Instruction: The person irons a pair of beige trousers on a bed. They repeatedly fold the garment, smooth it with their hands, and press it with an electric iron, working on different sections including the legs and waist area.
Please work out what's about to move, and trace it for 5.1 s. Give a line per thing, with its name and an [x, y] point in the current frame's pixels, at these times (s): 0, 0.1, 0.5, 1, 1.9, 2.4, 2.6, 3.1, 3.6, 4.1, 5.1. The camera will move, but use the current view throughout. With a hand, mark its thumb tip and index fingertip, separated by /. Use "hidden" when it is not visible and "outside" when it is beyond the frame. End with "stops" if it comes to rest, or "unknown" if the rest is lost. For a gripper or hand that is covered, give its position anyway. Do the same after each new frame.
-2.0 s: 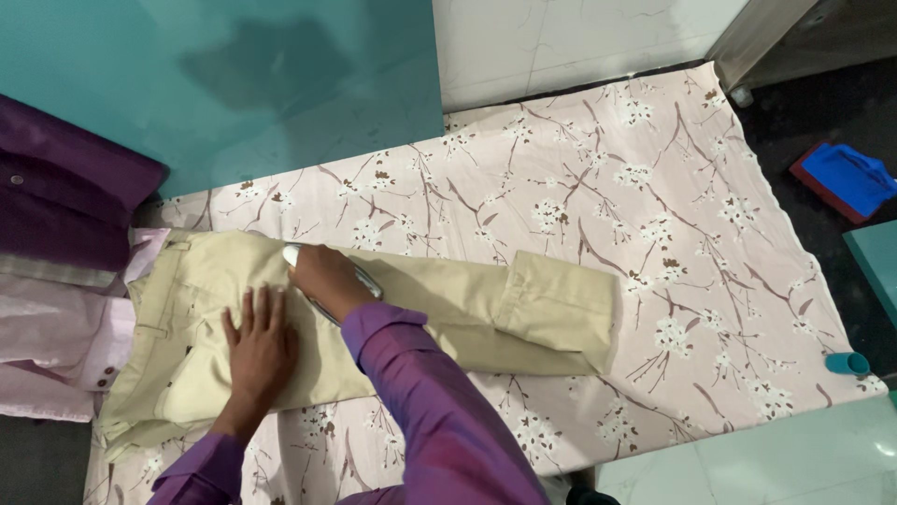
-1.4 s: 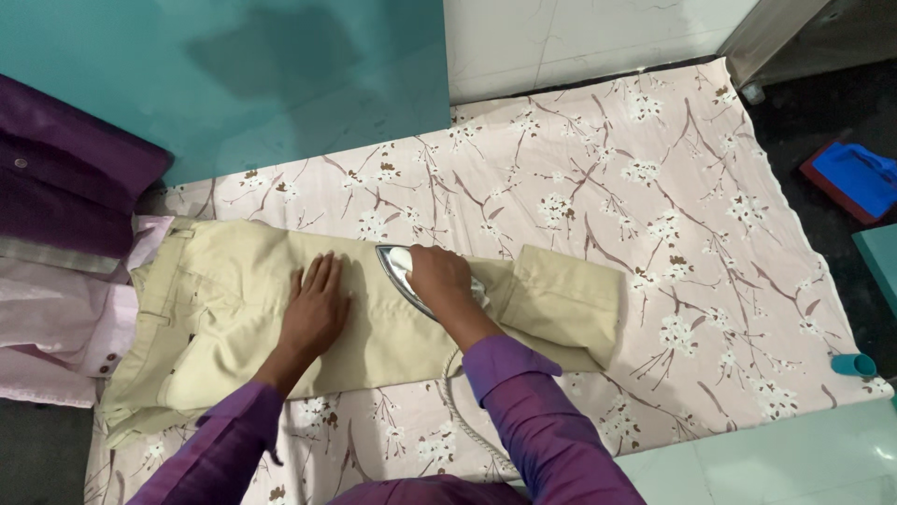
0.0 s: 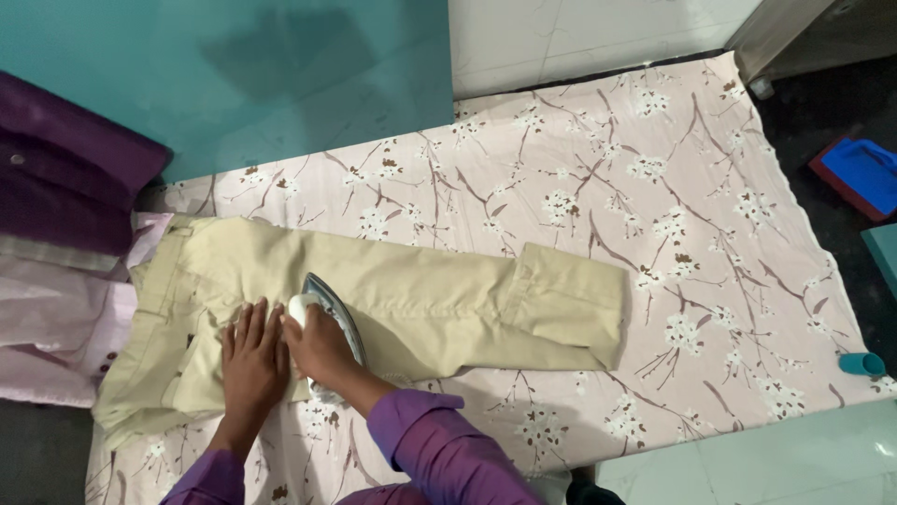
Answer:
white electric iron: [327, 334] [327, 325] [371, 327] [407, 311] [370, 364] [374, 391] [379, 423] [386, 428] stops
beige trousers: [356, 311] [356, 311] [356, 311] [356, 311] [356, 311] [356, 311] [356, 311] [356, 311] [370, 318] [374, 320] [358, 304]
left hand: [281, 340]/[278, 305] [282, 338]/[276, 305] [279, 335]/[275, 303] [280, 338]/[277, 305] [278, 339]/[276, 304] [277, 340]/[275, 306] [277, 339]/[274, 305] [274, 338]/[273, 303] [289, 337]/[285, 301] [191, 419]/[202, 418] [192, 349]/[215, 336]
right hand: [283, 321]/[304, 321] [281, 311]/[302, 308] [332, 315]/[352, 312] [375, 288]/[393, 284] [336, 384]/[350, 371] [339, 421]/[350, 403] [336, 461]/[340, 435] [467, 319]/[480, 280] [517, 298]/[521, 282] [537, 284]/[551, 244] [552, 272]/[568, 239]

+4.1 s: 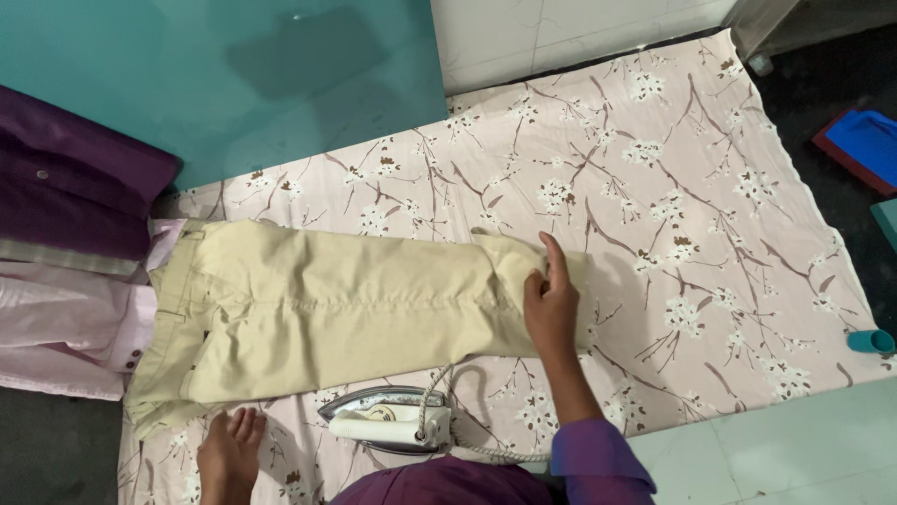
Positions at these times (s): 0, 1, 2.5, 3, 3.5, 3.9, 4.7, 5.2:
beige trousers: [359, 307] [359, 297] [378, 296] [315, 274] [404, 256] [296, 313] [298, 319] [312, 321]
left hand: [216, 412]/[228, 411] [214, 346]/[236, 334] [279, 296]/[261, 274] [343, 337]/[351, 332] [397, 329]/[387, 331] [199, 287]/[224, 272] [190, 292]/[214, 278] [203, 374]/[221, 365]
right hand: [535, 272]/[547, 231] [550, 259]/[565, 225] [634, 254]/[649, 252] [515, 191]/[512, 181] [590, 167]/[579, 148] [490, 279]/[501, 264] [498, 305]/[513, 267] [504, 314]/[528, 285]

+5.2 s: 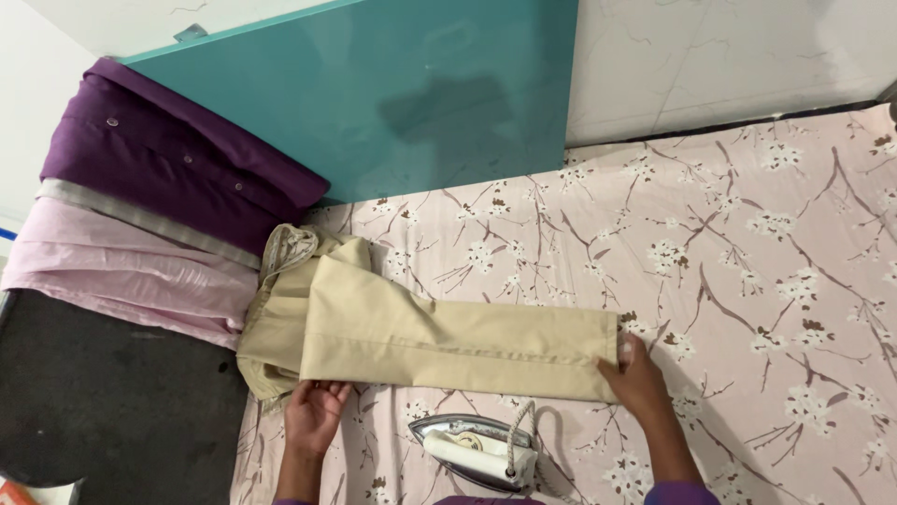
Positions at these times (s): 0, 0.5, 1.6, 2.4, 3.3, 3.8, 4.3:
white electric iron: [476, 450] [476, 450] [476, 450] [476, 450] [472, 437] [530, 354] [576, 354]
left hand: [309, 371]/[324, 366] [317, 359]/[317, 355] [445, 342]/[437, 310] [440, 336]/[430, 303] [431, 330]/[422, 299] stops
right hand: [597, 361]/[628, 333] [606, 323]/[623, 315] [602, 347]/[632, 309] [549, 341]/[563, 310] [437, 438]/[437, 405] [514, 322]/[524, 327] [555, 323]/[574, 330]

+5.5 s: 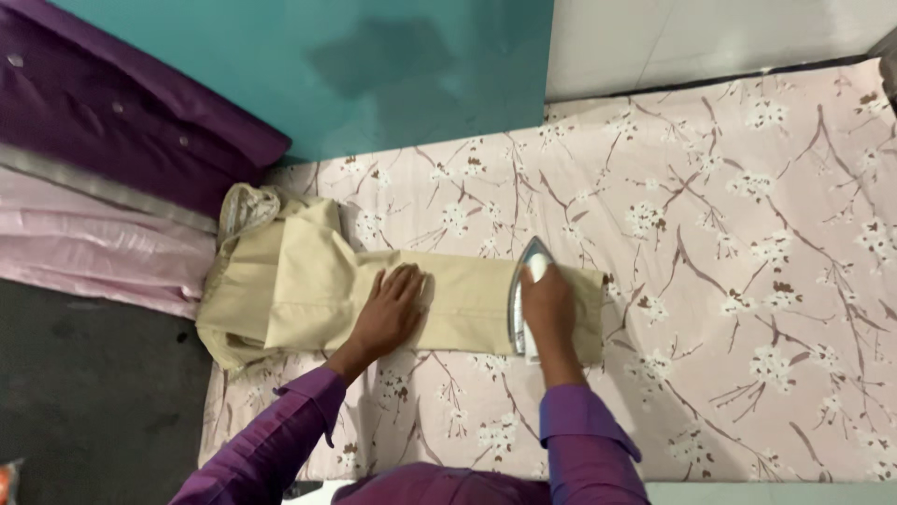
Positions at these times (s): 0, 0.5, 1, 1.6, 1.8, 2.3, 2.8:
white electric iron: [535, 300] [500, 324] [464, 305] [493, 295] [504, 294] [551, 300] [554, 296]
left hand: [421, 306]/[420, 271] [384, 312]/[383, 280] [387, 306]/[381, 275] [424, 294]/[415, 262] stops
right hand: [523, 267]/[541, 273] [473, 326]/[479, 307] [432, 296]/[446, 288] [466, 272]/[480, 266] [484, 268]/[500, 265] [539, 273]/[554, 278] [541, 267]/[558, 272]

